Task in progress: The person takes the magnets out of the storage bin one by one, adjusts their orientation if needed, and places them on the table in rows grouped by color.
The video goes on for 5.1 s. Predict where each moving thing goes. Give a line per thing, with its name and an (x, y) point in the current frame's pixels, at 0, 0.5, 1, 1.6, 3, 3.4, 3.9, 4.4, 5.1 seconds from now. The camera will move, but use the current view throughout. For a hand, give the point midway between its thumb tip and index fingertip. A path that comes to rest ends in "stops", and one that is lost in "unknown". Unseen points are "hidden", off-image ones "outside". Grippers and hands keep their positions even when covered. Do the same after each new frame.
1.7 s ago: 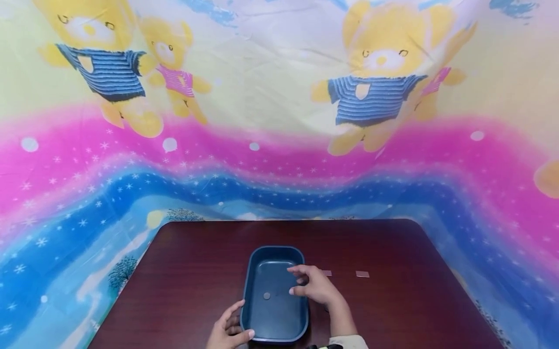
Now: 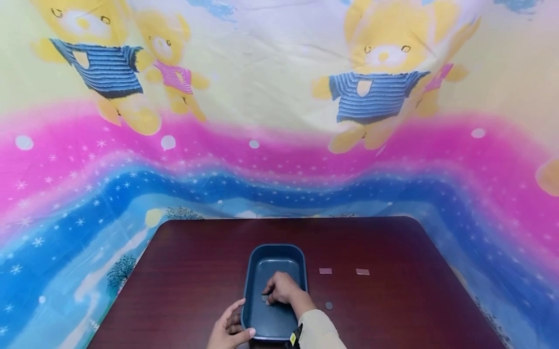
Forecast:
small round gray magnet: (265, 298) (264, 294) (268, 290) (279, 290) (339, 292) (354, 294) (367, 302) (364, 306) (369, 301)
right hand: (266, 300) (265, 295) (270, 292) (280, 293) (342, 295) (357, 298) (370, 305) (368, 309) (373, 304)

